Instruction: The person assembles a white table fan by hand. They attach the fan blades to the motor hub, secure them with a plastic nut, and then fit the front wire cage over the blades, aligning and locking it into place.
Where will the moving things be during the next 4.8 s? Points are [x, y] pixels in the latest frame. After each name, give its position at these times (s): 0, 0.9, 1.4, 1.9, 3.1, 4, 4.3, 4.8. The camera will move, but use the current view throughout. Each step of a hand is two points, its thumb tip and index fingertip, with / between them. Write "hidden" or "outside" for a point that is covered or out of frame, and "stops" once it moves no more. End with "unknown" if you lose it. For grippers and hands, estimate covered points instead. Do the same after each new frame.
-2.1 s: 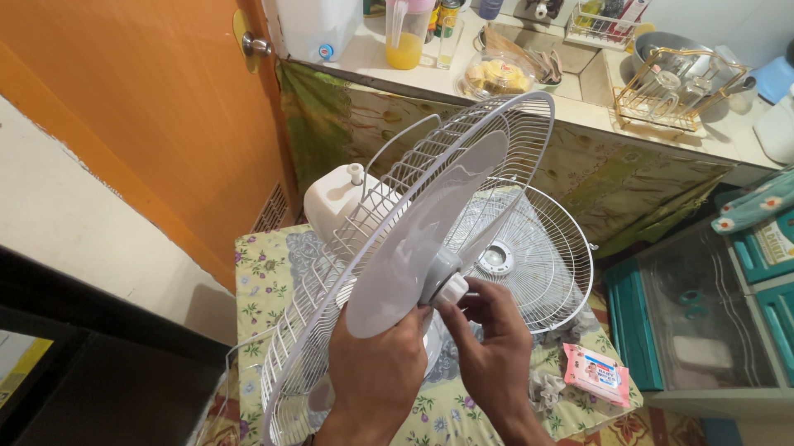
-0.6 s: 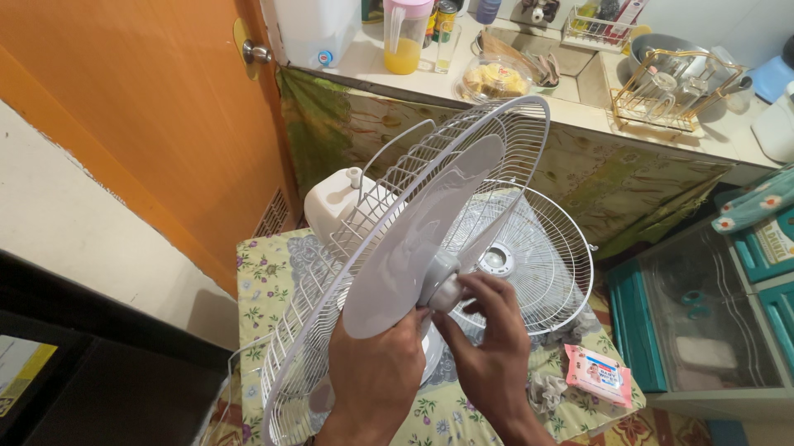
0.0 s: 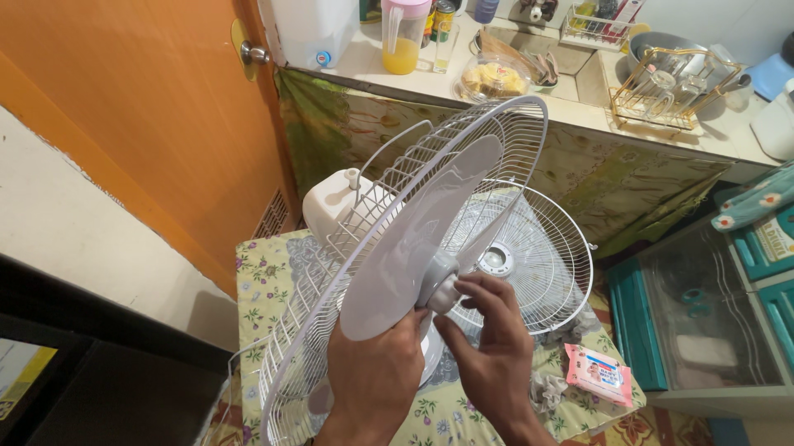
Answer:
white plastic blade nut: [445, 295] [451, 294] [461, 291] [468, 295] [449, 296] [451, 305] [449, 302] [452, 299]
white table fan body with rear cage: [376, 245] [384, 249] [399, 250] [416, 249] [423, 245] [432, 249] [429, 242] [429, 242]
left hand: [422, 317]/[418, 311] [429, 312]/[417, 308] [442, 316]/[429, 313] [445, 318]/[433, 309] [438, 319]/[428, 312] [447, 319]/[428, 308] [438, 319]/[426, 318] [431, 344]/[408, 322]
right hand: [437, 316]/[458, 277] [443, 322]/[468, 280] [447, 314]/[468, 272] [454, 313]/[471, 282] [444, 293]/[449, 328] [456, 293]/[447, 332] [448, 295]/[445, 331] [472, 284]/[464, 297]

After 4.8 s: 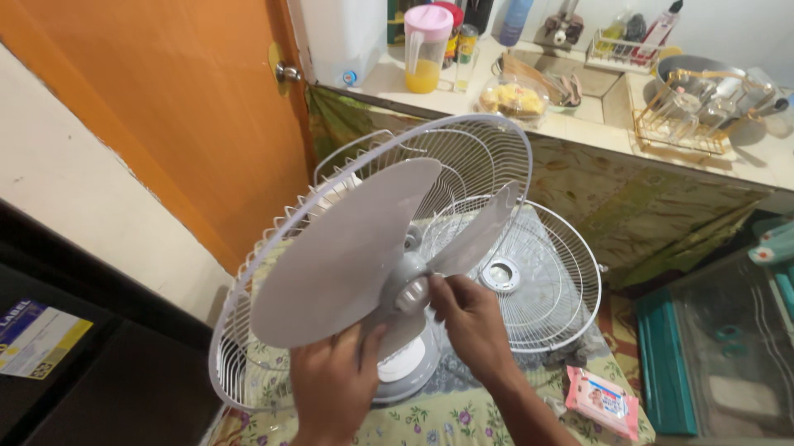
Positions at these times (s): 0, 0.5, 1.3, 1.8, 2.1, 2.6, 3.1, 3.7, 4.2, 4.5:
white plastic blade nut: [413, 295] [404, 309] [389, 304] [389, 304] [389, 304] [389, 304] [389, 304] [366, 316] [357, 319] [357, 320]
grey three-blade fan propeller: [403, 278] [395, 291] [383, 283] [383, 283] [383, 283] [383, 283] [357, 297] [364, 292] [356, 294] [356, 295]
white table fan body with rear cage: [392, 239] [380, 251] [357, 254] [377, 243] [384, 248] [374, 253] [362, 266] [371, 261] [359, 262] [358, 264]
left hand: [382, 330]/[365, 309] [417, 321]/[355, 285] [411, 368]/[385, 356] [363, 370]/[357, 360] [348, 376]/[347, 365] [335, 369]/[326, 358] [374, 359]/[342, 351] [388, 308]/[366, 339] [364, 309]/[359, 338] [364, 309]/[362, 336]
right hand: [430, 282]/[427, 295] [430, 303]/[393, 313] [445, 289]/[443, 269] [422, 325]/[424, 302] [421, 349]/[426, 322] [410, 375]/[415, 341] [380, 356]/[380, 334] [378, 335]/[385, 332] [381, 324]/[380, 322] [381, 327]/[381, 325]

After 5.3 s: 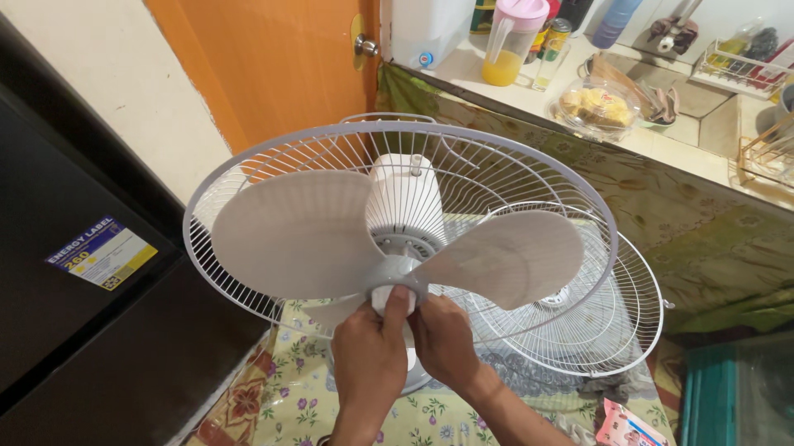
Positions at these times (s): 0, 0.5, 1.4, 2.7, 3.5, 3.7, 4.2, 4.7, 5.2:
white plastic blade nut: [392, 300] [409, 301] [407, 290] [418, 291] [418, 291] [412, 288] [408, 288] [405, 291] [412, 289]
grey three-blade fan propeller: [395, 275] [408, 274] [403, 266] [411, 268] stops
white table fan body with rear cage: [401, 244] [414, 240] [411, 235] [420, 233] [427, 234] [396, 237] stops
left hand: [399, 289]/[397, 315] [396, 291]/[421, 322] [390, 279]/[425, 304] [403, 280]/[434, 304] [423, 290]/[419, 313] [428, 316]/[385, 305] [440, 287]/[394, 315] [424, 285]/[406, 313] [407, 287]/[425, 330]
right hand: [413, 312]/[413, 314] [411, 324]/[419, 315] [426, 295]/[407, 297] [430, 314]/[423, 299] [425, 316]/[428, 296] [461, 296]/[489, 285] [457, 295]/[445, 296] [444, 296]/[450, 302] [440, 300]/[445, 285]

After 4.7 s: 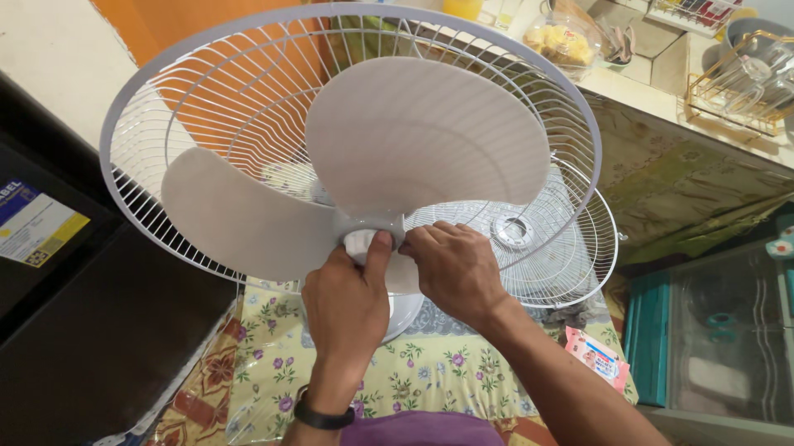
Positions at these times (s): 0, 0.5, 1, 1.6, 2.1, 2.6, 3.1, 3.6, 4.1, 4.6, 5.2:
white plastic blade nut: [365, 245] [372, 243] [370, 245] [381, 247] [382, 238] [375, 238] [374, 235] [382, 239] [382, 235] [373, 233] [382, 241]
left hand: [385, 236]/[368, 268] [366, 239]/[389, 284] [349, 233]/[395, 257] [358, 238]/[395, 260] [369, 231]/[403, 260] [355, 233]/[395, 261] [363, 224]/[397, 256] [364, 231]/[401, 264] [368, 229]/[403, 259] [387, 243]/[388, 262] [364, 230]/[401, 261]
right hand: [408, 248]/[414, 254] [403, 253]/[409, 236] [414, 260]/[420, 233] [492, 213]/[480, 189] [529, 198]/[523, 201] [515, 203]/[512, 207] [515, 214]/[520, 209] [522, 215]/[528, 210] [518, 214]/[522, 210] [471, 223]/[567, 199] [462, 225]/[468, 222]

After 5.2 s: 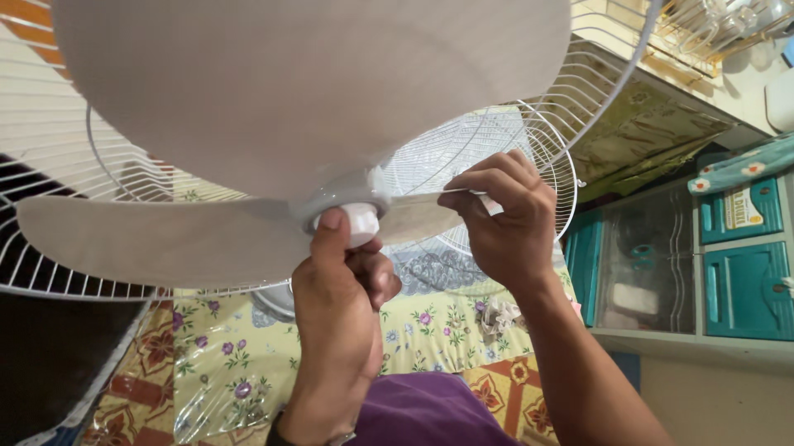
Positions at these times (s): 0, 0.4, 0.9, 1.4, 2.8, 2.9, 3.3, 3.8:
white front wire cage: [478, 182] [478, 182] [478, 182] [478, 182] [535, 195] [545, 203] [574, 262] [478, 275]
left hand: [327, 212]/[375, 242] [322, 200]/[368, 233] [340, 246]/[389, 247] [494, 253]/[488, 258] [476, 279]/[461, 268] [477, 292]/[466, 282] [443, 336]/[461, 338] [347, 316]/[362, 325]
right hand: [442, 193]/[450, 189] [440, 191]/[447, 186] [456, 225]/[480, 188] [526, 239]/[521, 232] [612, 231]/[624, 217] [642, 235]/[663, 217] [708, 240]/[668, 196] [570, 239]/[589, 164]

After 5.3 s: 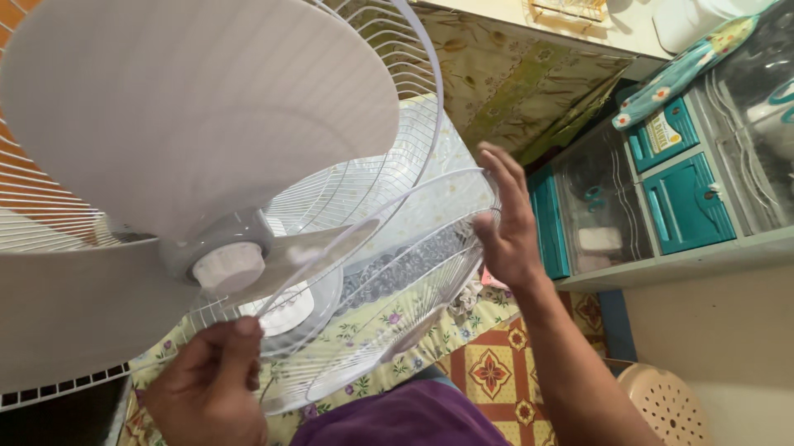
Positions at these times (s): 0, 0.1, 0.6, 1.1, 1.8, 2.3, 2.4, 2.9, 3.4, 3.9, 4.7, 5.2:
white front wire cage: [391, 304] [393, 303] [366, 322] [340, 333] [308, 340] [290, 356] [283, 364] [278, 375] [312, 369] [340, 398] [278, 382] [257, 379]
left hand: [250, 320]/[253, 328] [233, 336]/[243, 340] [218, 384]/[185, 374] [271, 361]/[222, 341] [139, 388]/[150, 399] [196, 340]/[176, 343] [189, 340]/[172, 357] [121, 369]/[122, 387] [105, 388]/[106, 380] [61, 397]/[75, 387] outside outside
right hand: [476, 220]/[483, 155] [478, 210]/[495, 147] [432, 225]/[440, 196] [389, 240]/[405, 230] [385, 249]/[393, 191] [352, 294]/[350, 221] [360, 288]/[358, 216] [397, 241]/[390, 203] [401, 215]/[389, 208] [399, 190]/[389, 191] [443, 192]/[430, 192] [451, 211]/[439, 194]

